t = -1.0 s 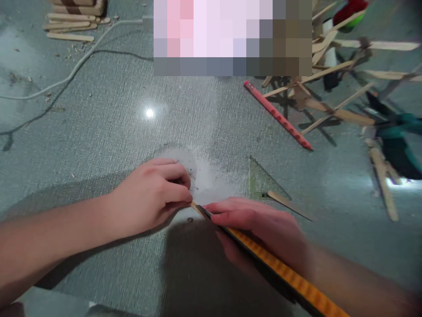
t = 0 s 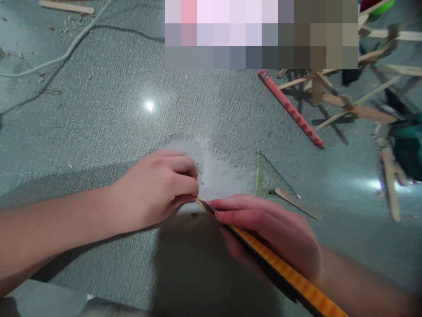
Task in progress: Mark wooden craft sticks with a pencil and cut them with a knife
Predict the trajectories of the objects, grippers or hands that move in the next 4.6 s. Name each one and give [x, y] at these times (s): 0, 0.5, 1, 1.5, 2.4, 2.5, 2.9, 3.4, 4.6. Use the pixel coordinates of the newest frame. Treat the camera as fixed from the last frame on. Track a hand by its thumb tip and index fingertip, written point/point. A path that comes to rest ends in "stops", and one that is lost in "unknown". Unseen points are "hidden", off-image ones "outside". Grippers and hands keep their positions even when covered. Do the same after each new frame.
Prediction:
yellow and black utility knife: [277, 264] [329, 264] [370, 234] [353, 237] [381, 315] outside outside outside [285, 240]
wooden craft stick with slot: [200, 203] [205, 219] [206, 251] [217, 212] [229, 220] [228, 223] [226, 213] [202, 172] [193, 172]
left hand: [197, 190]/[195, 201] [201, 212]/[189, 216] [190, 279]/[211, 266] [210, 221]/[215, 211] [217, 231]/[226, 220] [219, 227]/[231, 214] [205, 207]/[206, 201] [190, 177]/[196, 168] [195, 171]/[193, 149]
right hand: [219, 227]/[208, 222] [249, 223]/[250, 216] [266, 196]/[270, 186] [264, 197]/[267, 186] [243, 215]/[246, 218] [242, 219]/[245, 225] [243, 213]/[251, 215] [333, 226]/[344, 216] [281, 208]/[278, 194]

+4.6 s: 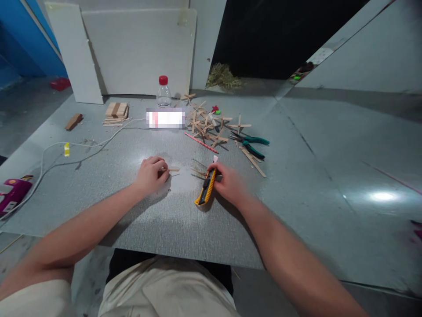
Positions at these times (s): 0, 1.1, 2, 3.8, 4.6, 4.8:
yellow and black utility knife: [208, 186] [242, 184] [252, 179] stops
red pencil: [202, 144] [202, 144] [198, 143] [189, 214] [183, 196] [182, 196]
wooden craft stick with slot: [170, 171] [154, 157] stops
plain wooden craft stick: [199, 175] [199, 175] [177, 181] [179, 179] [179, 183] [178, 182]
clear triangular ruler: [199, 167] [199, 167] [199, 167] [175, 185] stops
left hand: [171, 171]/[170, 163] [171, 181]/[172, 170] [179, 189]/[182, 179] [176, 181]/[176, 173] [179, 187]/[181, 176] [179, 189]/[179, 176]
right hand: [212, 181]/[206, 173] [235, 176]/[233, 167] [199, 155]/[202, 147] [188, 193]/[179, 188] stops

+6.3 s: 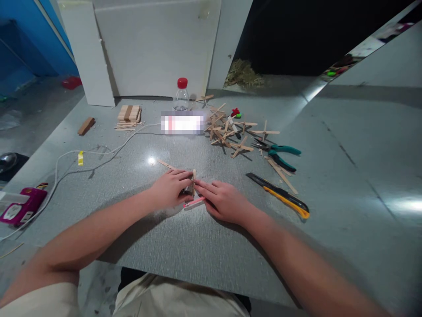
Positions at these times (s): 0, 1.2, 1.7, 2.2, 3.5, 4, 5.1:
red pencil: [196, 202] [201, 193] [201, 195] [201, 193] [239, 176] stops
clear triangular ruler: [189, 189] [195, 183] stops
left hand: [193, 199]/[194, 185] [196, 189]/[197, 180] stops
right hand: [204, 200]/[193, 188] [206, 182]/[198, 180] [205, 183]/[200, 184] [205, 181]/[199, 184] [208, 176]/[215, 177] stops

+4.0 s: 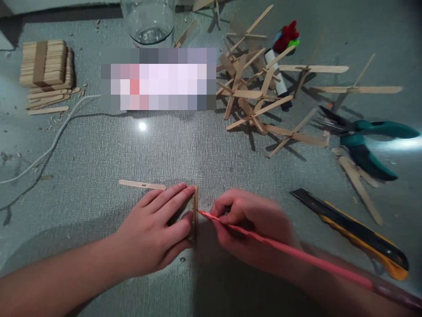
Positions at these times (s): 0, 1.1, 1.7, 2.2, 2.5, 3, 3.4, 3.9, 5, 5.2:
red pencil: [297, 254] [294, 253] [295, 251] [292, 250] [292, 250] [291, 249] [290, 258] [291, 258] [291, 253] [291, 253]

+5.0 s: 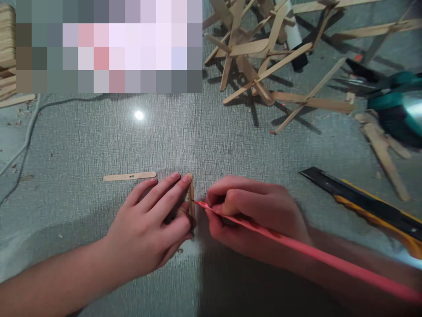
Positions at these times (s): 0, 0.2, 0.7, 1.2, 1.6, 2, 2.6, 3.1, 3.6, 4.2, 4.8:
red pencil: [297, 246] [297, 246] [297, 248] [299, 248] [299, 248] [298, 248] [298, 247] [297, 247] [296, 248] [300, 247] [252, 252]
right hand: [211, 205]/[231, 226] [210, 206]/[229, 226] [212, 209]/[230, 231] [211, 209]/[229, 229] [212, 208]/[233, 228] [214, 210]/[233, 230] [211, 207]/[231, 228] [211, 206]/[230, 226] [213, 210]/[231, 230] [212, 207]/[231, 229] [214, 209]/[200, 210]

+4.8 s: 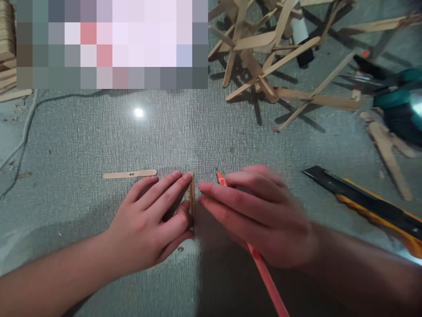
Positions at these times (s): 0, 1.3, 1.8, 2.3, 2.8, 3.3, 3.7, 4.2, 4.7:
red pencil: [254, 251] [245, 250] [246, 247] [248, 249] [247, 244] stops
left hand: [190, 228]/[183, 214] [191, 218]/[174, 199] [180, 216]/[183, 200] [178, 220]/[187, 208] [181, 221]/[187, 208] [184, 222]/[190, 209] stops
right hand: [215, 208]/[201, 209] [210, 202]/[192, 195] [208, 203]/[193, 196] [208, 205]/[198, 203] [208, 204]/[198, 205] [207, 205]/[198, 204] stops

